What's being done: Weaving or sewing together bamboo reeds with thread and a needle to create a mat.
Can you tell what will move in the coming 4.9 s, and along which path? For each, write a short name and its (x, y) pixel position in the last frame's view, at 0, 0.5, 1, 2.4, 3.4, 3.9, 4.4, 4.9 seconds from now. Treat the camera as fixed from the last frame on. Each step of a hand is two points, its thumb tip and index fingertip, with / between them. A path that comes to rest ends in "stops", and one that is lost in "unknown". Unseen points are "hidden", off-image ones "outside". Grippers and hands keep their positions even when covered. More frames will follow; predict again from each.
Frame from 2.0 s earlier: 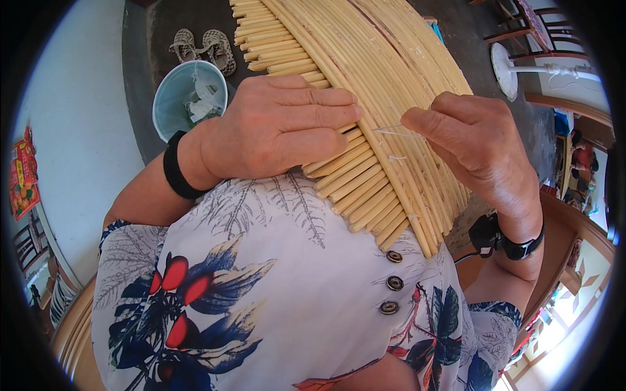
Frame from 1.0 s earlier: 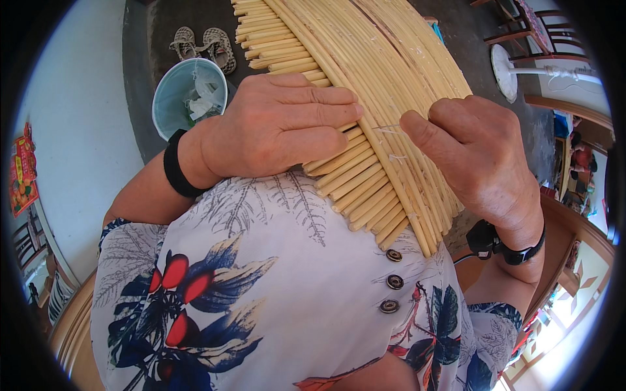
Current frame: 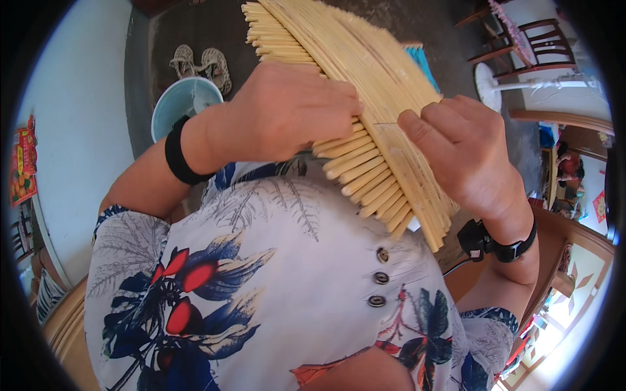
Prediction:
bamboo reed mat: (370, 88) (445, 66) (476, 73) (473, 88) (471, 93) (470, 94) (472, 97) (472, 99)
left hand: (335, 130)/(337, 124) (471, 47)/(486, 30) (533, 76)/(550, 72) (539, 89)/(543, 82) (534, 92)/(548, 92) (536, 95)/(554, 103) (536, 97)/(550, 102) (534, 98)/(546, 98)
right hand: (428, 144)/(416, 121) (500, 65)/(493, 53) (561, 100)/(544, 88) (557, 124)/(542, 99) (556, 110)/(540, 106) (549, 110)/(536, 108) (555, 116)/(539, 101) (557, 128)/(535, 90)

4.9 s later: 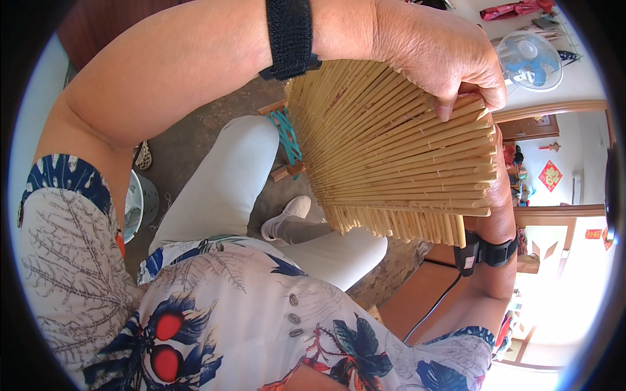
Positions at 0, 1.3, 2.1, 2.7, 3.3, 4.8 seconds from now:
bamboo reed mat: (377, 134) (378, 112) (402, 88) (421, 85) (413, 88) (405, 82)
needle with white thread: hidden (422, 94) (470, 83) (478, 94) (468, 129) (450, 96)
left hand: (449, 116)/(464, 112) (458, 100)/(478, 88) (479, 75)/(491, 63) (493, 79)/(506, 72) (481, 75)/(493, 65) (461, 60)/(487, 58)
right hand: (482, 139)/(452, 106) (549, 135)/(555, 119) (456, 104)/(465, 88) (446, 140)/(456, 128) (445, 147)/(464, 149) (449, 103)/(442, 99)

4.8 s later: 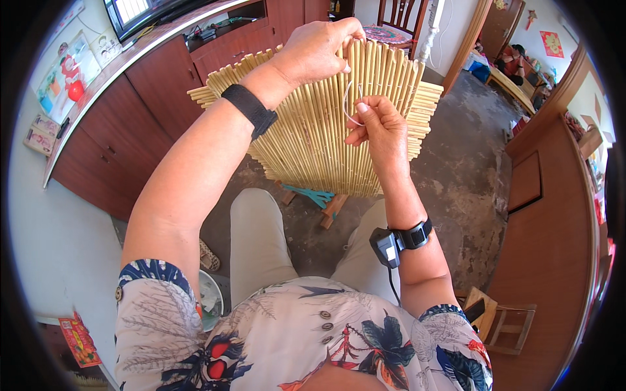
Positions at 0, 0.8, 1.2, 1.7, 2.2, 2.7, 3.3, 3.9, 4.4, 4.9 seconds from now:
bamboo reed mat: (321, 117) (323, 119) (323, 120) (325, 121) (325, 121) (328, 126) (318, 186) (305, 223) (313, 228) (315, 227)
needle with white thread: (358, 96) (362, 96) (355, 95) (356, 94) (357, 96) (357, 104) (345, 198) (340, 268) (345, 289) (347, 288)
left hand: (344, 61)/(356, 38) (353, 62)/(351, 52) (360, 70)/(354, 54) (359, 70)/(356, 53) (357, 65)/(356, 51) (362, 77)/(367, 59) (301, 201)/(322, 171) (313, 263)/(326, 239) (314, 282)/(332, 248) (317, 280)/(334, 247)
right hand: (362, 102)/(355, 103) (362, 105)/(356, 104) (354, 103)/(349, 103) (354, 101)/(350, 103) (357, 102)/(351, 104) (358, 109)/(353, 115) (346, 209)/(339, 209) (335, 265)/(332, 261) (351, 268)/(331, 252) (356, 266)/(332, 256)

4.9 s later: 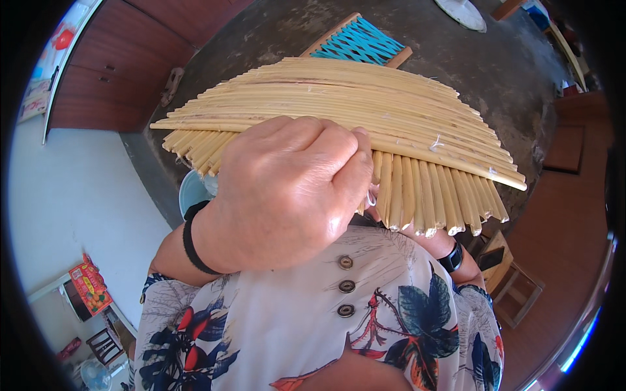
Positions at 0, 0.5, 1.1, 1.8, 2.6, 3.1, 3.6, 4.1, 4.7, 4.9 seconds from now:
bamboo reed mat: (335, 110) (339, 110) (342, 111) (338, 110) (340, 113) (375, 31) (371, 5) outside outside outside
needle with white thread: (371, 198) (373, 192) (375, 189) (377, 193) (373, 180) (418, 74) (409, 2) outside outside outside
left hand: (333, 188)/(361, 143) (344, 182)/(354, 155) (344, 183)/(356, 147) (339, 183)/(367, 143) (347, 179)/(350, 165) (390, 13)/outside outside outside outside outside
right hand: (386, 172)/(357, 154) (374, 170)/(363, 151) (372, 172)/(367, 166) (376, 166)/(370, 153) (384, 164)/(383, 151) (442, 83)/(438, 73) (410, 7)/(406, 8) outside/(417, 0) outside outside

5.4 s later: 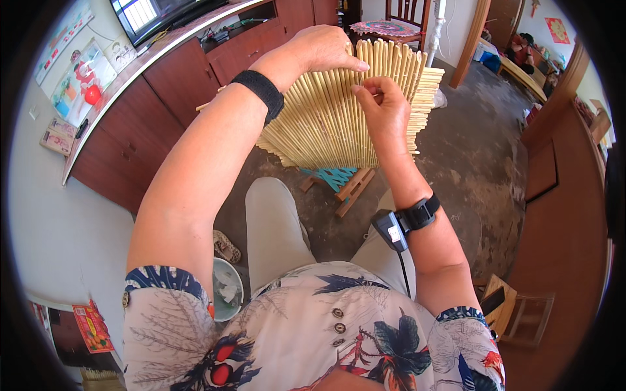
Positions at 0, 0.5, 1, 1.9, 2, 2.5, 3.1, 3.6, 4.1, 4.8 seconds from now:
bamboo reed mat: (328, 109) (328, 109) (332, 105) (343, 105) (343, 104) (343, 105) (342, 105) (342, 105) (342, 117) (341, 200)
needle with white thread: (360, 85) (359, 84) (398, 90) (376, 88) (371, 86) (365, 85) (366, 84) (366, 84) (367, 107) (377, 255)
left hand: (367, 74)/(333, 62) (365, 65)/(341, 58) (365, 58)/(349, 52) (362, 64)/(350, 55) (362, 63)/(349, 56) (363, 64)/(352, 58) (363, 63)/(351, 59) (364, 64)/(346, 57) (365, 85)/(353, 78) (354, 243)/(363, 216)
right hand: (356, 87)/(366, 87) (356, 78)/(359, 82) (398, 93)/(397, 94) (387, 83)/(386, 88) (374, 88)/(372, 93) (365, 88)/(363, 94) (367, 86)/(364, 94) (367, 86)/(365, 95) (367, 111)/(365, 115) (360, 243)/(357, 238)

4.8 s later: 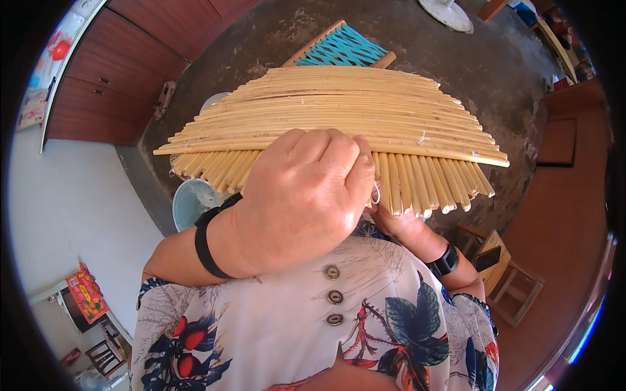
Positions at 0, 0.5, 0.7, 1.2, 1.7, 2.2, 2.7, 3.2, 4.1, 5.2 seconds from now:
bamboo reed mat: (333, 119) (341, 121) (343, 120) (342, 121) (340, 124) (320, 122) (266, 153) (244, 168) (246, 167) (242, 161)
needle with white thread: (377, 192) (379, 199) (379, 200) (379, 182) (380, 158) (379, 123) (306, 187) (290, 204) (302, 204) (304, 208)
left hand: (347, 184)/(364, 148) (345, 191)/(367, 148) (343, 188)/(368, 149) (346, 190)/(368, 153) (351, 190)/(370, 154) (344, 174)/(360, 144) (270, 215)/(284, 195) (261, 230)/(269, 205) (266, 233)/(268, 213) (272, 237)/(279, 211)
right hand: (356, 174)/(353, 165) (365, 182)/(359, 169) (360, 176)/(356, 162) (359, 171)/(355, 155) (382, 179)/(372, 162) (414, 167)/(388, 160) (410, 182)/(398, 145) (298, 214)/(299, 201) (311, 211)/(306, 199) (306, 211)/(312, 199)

